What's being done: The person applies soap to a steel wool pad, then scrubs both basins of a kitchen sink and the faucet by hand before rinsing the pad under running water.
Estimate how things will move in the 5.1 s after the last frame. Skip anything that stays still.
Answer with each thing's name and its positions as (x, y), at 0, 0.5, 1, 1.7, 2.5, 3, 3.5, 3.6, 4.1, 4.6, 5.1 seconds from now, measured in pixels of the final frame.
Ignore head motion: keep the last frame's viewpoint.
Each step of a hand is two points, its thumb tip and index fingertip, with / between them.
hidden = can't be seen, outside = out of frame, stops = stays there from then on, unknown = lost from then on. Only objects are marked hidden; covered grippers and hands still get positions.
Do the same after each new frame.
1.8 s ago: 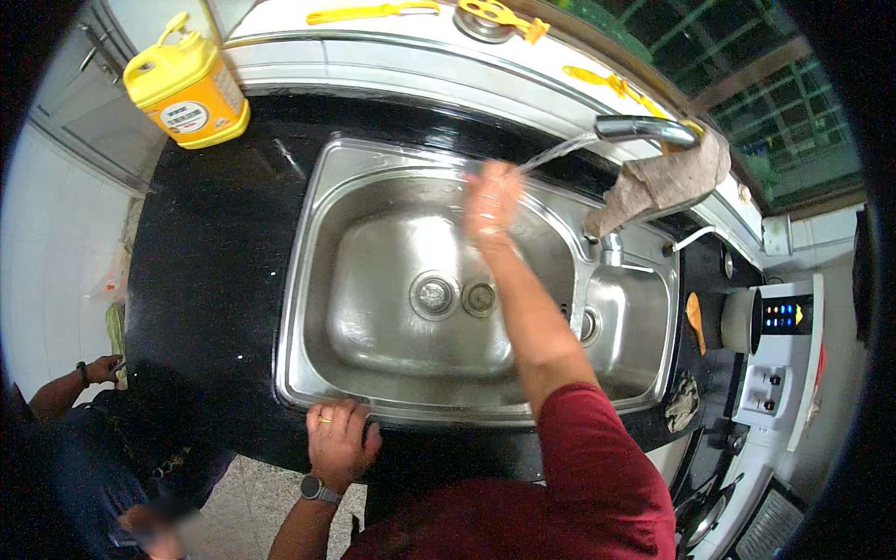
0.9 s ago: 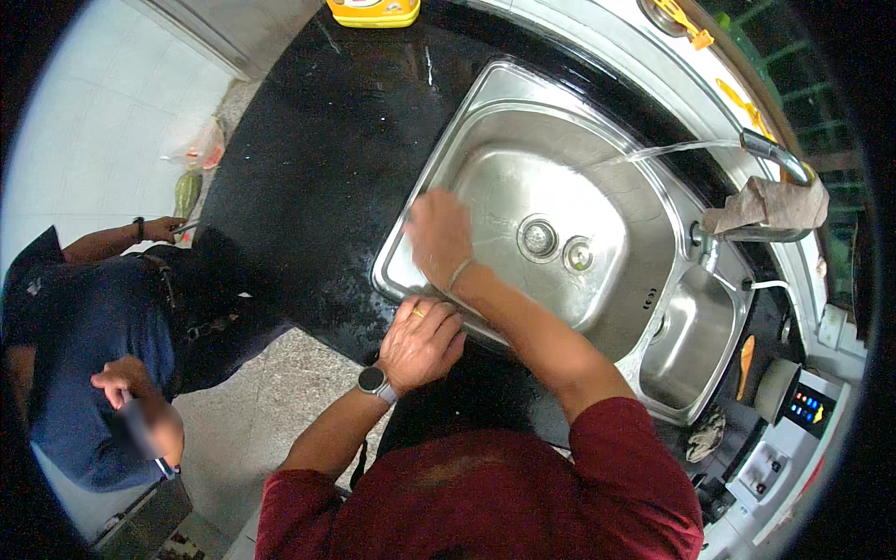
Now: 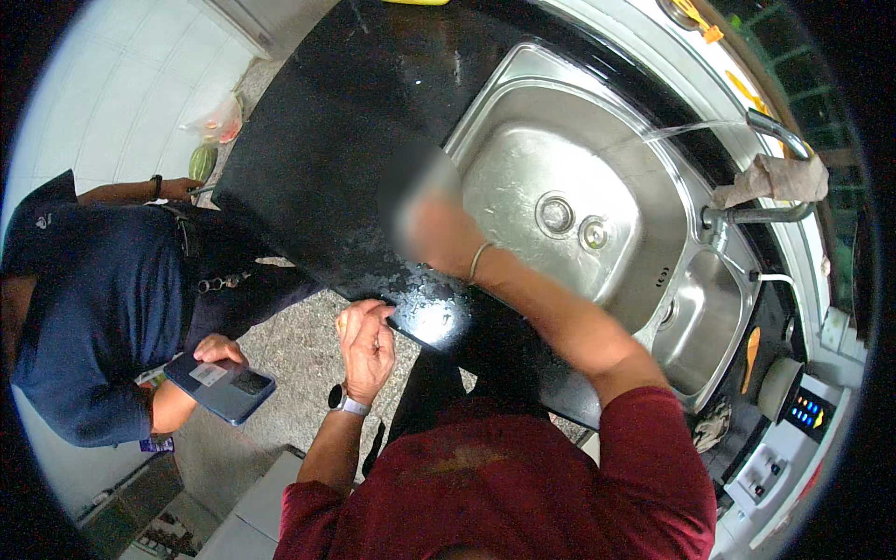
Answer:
steel wool pad: (443, 241) (470, 257) (497, 274) (599, 278) (584, 327) (502, 265) (539, 266) (546, 266) (516, 139) (444, 235) (439, 239)
left hand: (382, 324)/(391, 311) (388, 320)/(394, 306) (416, 309)/(424, 293) (463, 327)/(473, 310) (451, 312)/(459, 296) (447, 288)/(441, 262) (442, 295)/(439, 271) (442, 296)/(440, 273) (436, 295)/(439, 272) stops
right hand: (415, 240)/(419, 223) (455, 264)/(455, 250) (499, 291)/(502, 275) (591, 298)/(595, 285) (582, 315)/(590, 302) (504, 272)/(498, 259) (583, 227)/(585, 218) (549, 262)/(549, 253) (521, 148)/(528, 137) (451, 238)/(452, 227) (446, 244)/(442, 239)

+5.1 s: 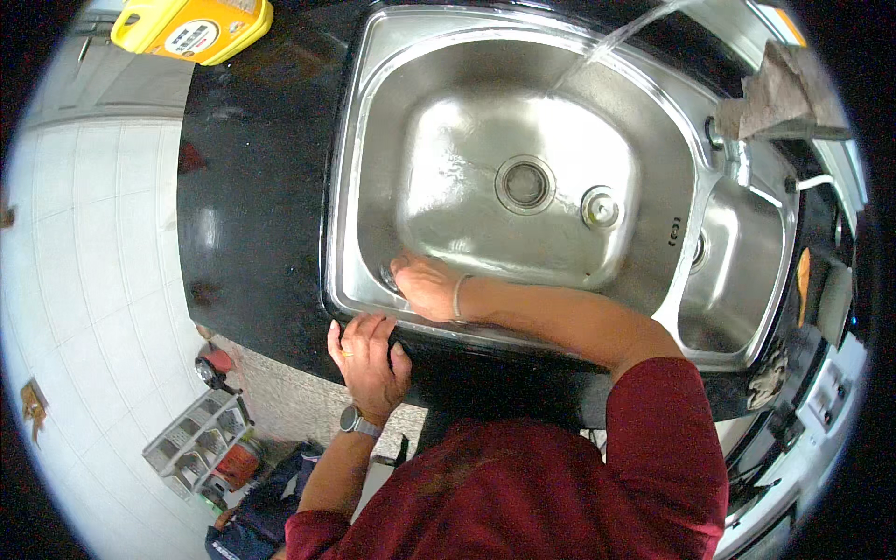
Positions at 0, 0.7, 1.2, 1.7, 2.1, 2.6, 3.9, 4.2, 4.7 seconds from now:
steel wool pad: (392, 277) (418, 278) (476, 302) (523, 303) (581, 303) (636, 283) (623, 201) (618, 144) (648, 129)
right hand: (400, 282)/(396, 275) (427, 277)/(425, 274) (470, 311)/(472, 300) (504, 316)/(515, 311) (580, 317)/(584, 308) (636, 304)/(640, 291) (632, 219)/(623, 212) (634, 167)/(630, 161) (653, 148)/(652, 144)

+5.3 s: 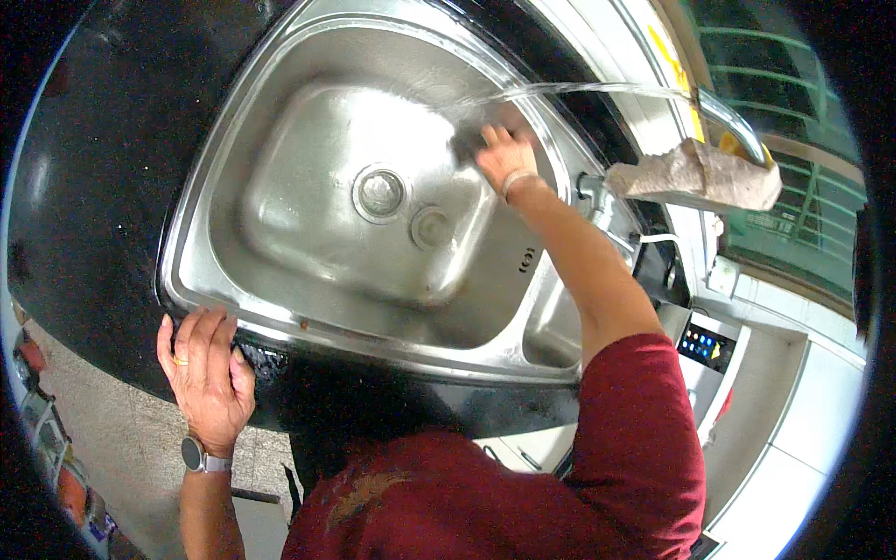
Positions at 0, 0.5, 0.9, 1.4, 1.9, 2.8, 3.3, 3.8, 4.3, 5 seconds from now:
steel wool pad: (472, 144) (479, 163) (339, 63) (347, 54) (448, 118) (255, 275) (258, 266) (374, 209) (457, 176) (504, 154)
right hand: (489, 164)/(489, 162) (473, 168)/(484, 175) (332, 64)/(356, 62) (356, 64)/(373, 58) (435, 135)/(442, 136) (257, 288)/(256, 268) (274, 278)/(268, 261) (313, 261)/(308, 248) (449, 184)/(465, 180) (447, 188)/(467, 180)

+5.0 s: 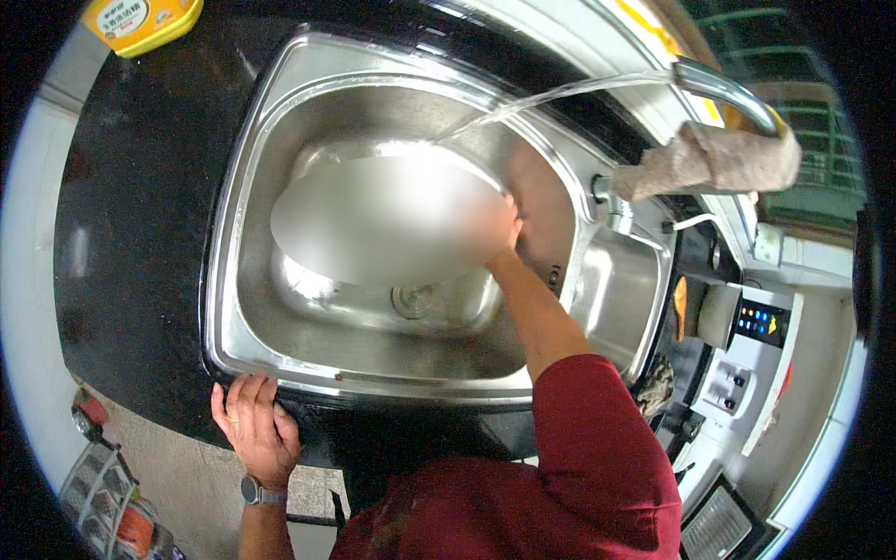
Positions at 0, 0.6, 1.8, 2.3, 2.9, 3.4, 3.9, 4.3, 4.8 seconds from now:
steel wool pad: (510, 171) (551, 136) hidden (608, 160) stops
grey dishcloth: (655, 388) (655, 388) (655, 388) (655, 388) (616, 359) (568, 261) (522, 203) (430, 194) (359, 179)
left hand: (273, 409)/(268, 382) (270, 396)/(269, 371) (267, 394)/(264, 369) (252, 386)/(248, 360) (259, 386)/(253, 361) (309, 382)/(316, 370) (372, 246)/(378, 236) (316, 205)/(319, 211) (336, 166)/(367, 175)
right hand: (469, 213)/(487, 201) (568, 136)/(571, 123) (449, 99)/(445, 97) (641, 347)/(646, 336) (621, 352)/(623, 342) (580, 251)/(588, 225) (603, 123)/(594, 113) (502, 214)/(521, 205) (348, 213)/(360, 196)

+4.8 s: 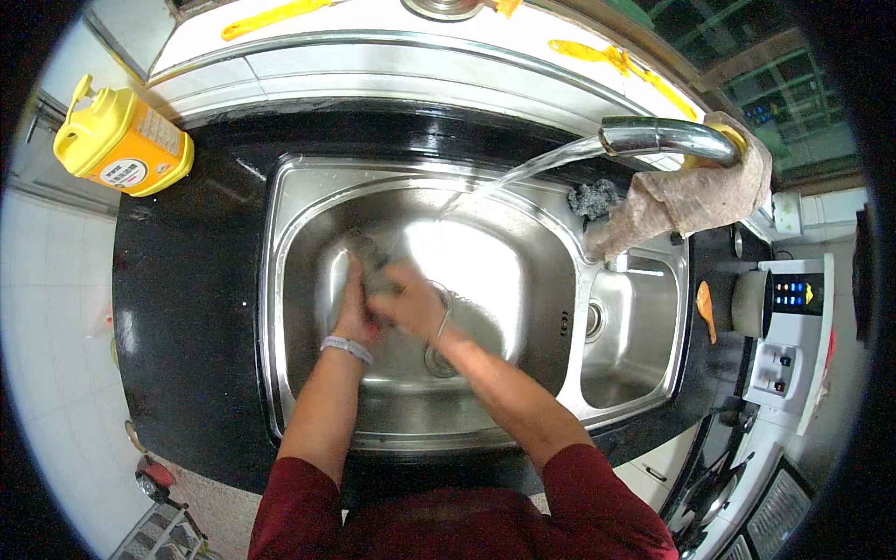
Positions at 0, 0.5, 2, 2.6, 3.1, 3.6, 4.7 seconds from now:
grey dishcloth: (372, 269) (428, 275) (469, 282) (467, 295) (473, 295) (450, 302) (504, 338)
left hand: (350, 260)/(380, 261) (385, 246)/(411, 241) (429, 245)/(466, 253) (441, 256)/(461, 252) (447, 262)/(467, 255) (431, 287)/(451, 282) (474, 286)/(505, 295)
right hand: (368, 303)/(376, 285) (464, 239)/(478, 227) (450, 304)/(460, 288) (468, 264)/(473, 257) (493, 248)/(497, 250) (418, 326)/(431, 315) (497, 299)/(490, 278)

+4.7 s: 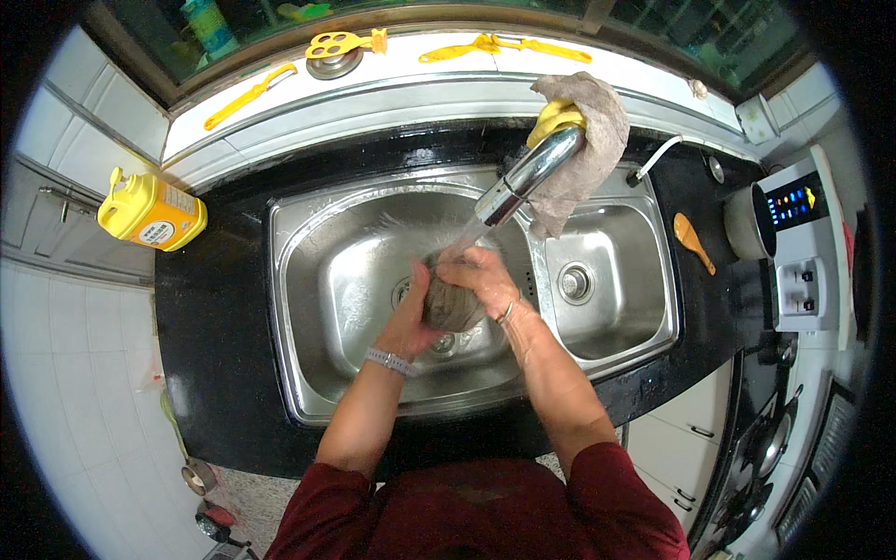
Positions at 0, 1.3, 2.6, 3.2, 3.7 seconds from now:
grey dishcloth: (452, 298) (453, 307) (456, 304) (440, 336) (438, 367)
left hand: (420, 263)/(456, 267) (479, 320)/(481, 304) (469, 331)/(448, 303) (462, 360)/(430, 343) (462, 380)/(434, 365)
right hand: (444, 269)/(439, 256) (432, 270)/(421, 267) (521, 252)/(524, 250) (581, 194)/(582, 195) (682, 261)/(684, 247)

